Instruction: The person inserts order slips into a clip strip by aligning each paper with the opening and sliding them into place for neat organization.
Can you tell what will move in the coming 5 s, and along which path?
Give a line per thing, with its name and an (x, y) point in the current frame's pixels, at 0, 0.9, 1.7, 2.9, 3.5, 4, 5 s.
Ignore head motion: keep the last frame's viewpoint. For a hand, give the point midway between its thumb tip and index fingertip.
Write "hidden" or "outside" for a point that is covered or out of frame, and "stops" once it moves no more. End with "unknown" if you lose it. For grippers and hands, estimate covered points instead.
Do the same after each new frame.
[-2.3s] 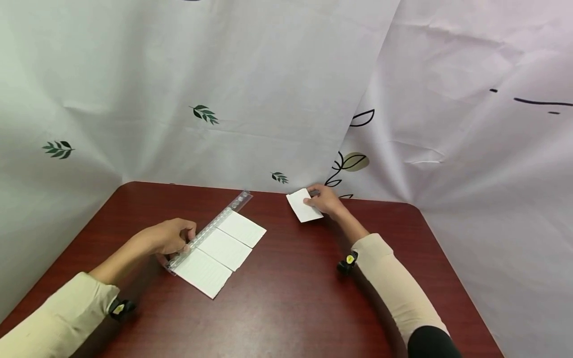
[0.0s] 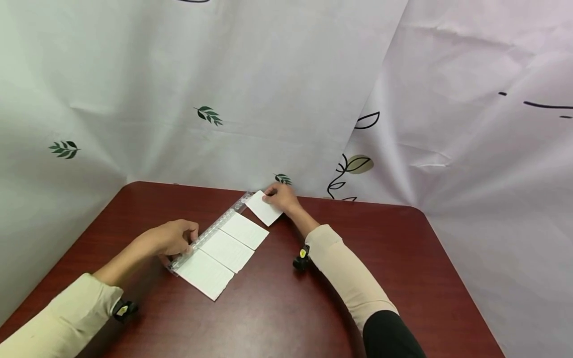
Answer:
clear plastic clip strip: (215, 229) (216, 228) (215, 227) (215, 227) (214, 227) (216, 227) (223, 219)
white paper order slip: (263, 208) (260, 210) (259, 212) (261, 213) (260, 214) (260, 214) (271, 222)
white paper order slip: (206, 273) (206, 273) (206, 273) (206, 273) (206, 273) (206, 274) (194, 262)
left hand: (185, 249) (184, 249) (184, 249) (185, 250) (182, 255) (175, 262) (172, 241)
right hand: (260, 197) (251, 197) (249, 200) (264, 205) (247, 191) (241, 194) (257, 201)

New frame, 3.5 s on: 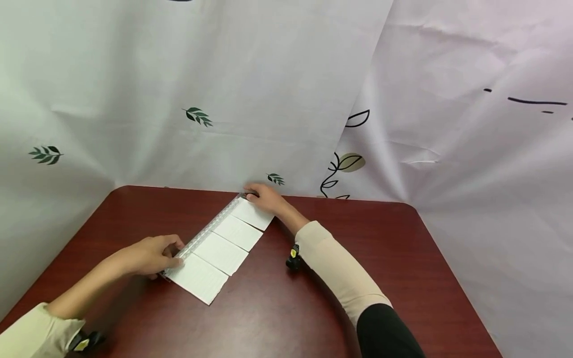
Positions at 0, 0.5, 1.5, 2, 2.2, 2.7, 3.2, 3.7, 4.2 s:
clear plastic clip strip: (207, 230) (208, 230) (215, 221) (225, 213) (231, 210) (250, 207) (269, 206) (279, 207) (279, 208)
white paper order slip: (253, 215) (253, 215) (265, 223) (269, 225) (274, 224) (290, 224) (306, 226) (316, 228) (316, 229)
white paper order slip: (238, 233) (238, 233) (239, 237) (244, 234) (248, 232) (264, 229) (282, 229) (292, 230) (292, 229)
white paper order slip: (221, 254) (221, 253) (215, 251) (218, 242) (221, 238) (239, 233) (257, 230) (267, 230) (267, 230)
white paper order slip: (198, 277) (199, 278) (186, 266) (188, 248) (191, 243) (211, 235) (230, 231) (242, 230) (242, 229)
left hand: (174, 260) (166, 267) (163, 245) (174, 224) (180, 219) (202, 210) (222, 207) (235, 206) (235, 206)
right hand: (240, 192) (233, 195) (250, 202) (263, 202) (268, 202) (286, 203) (304, 206) (315, 208) (315, 209)

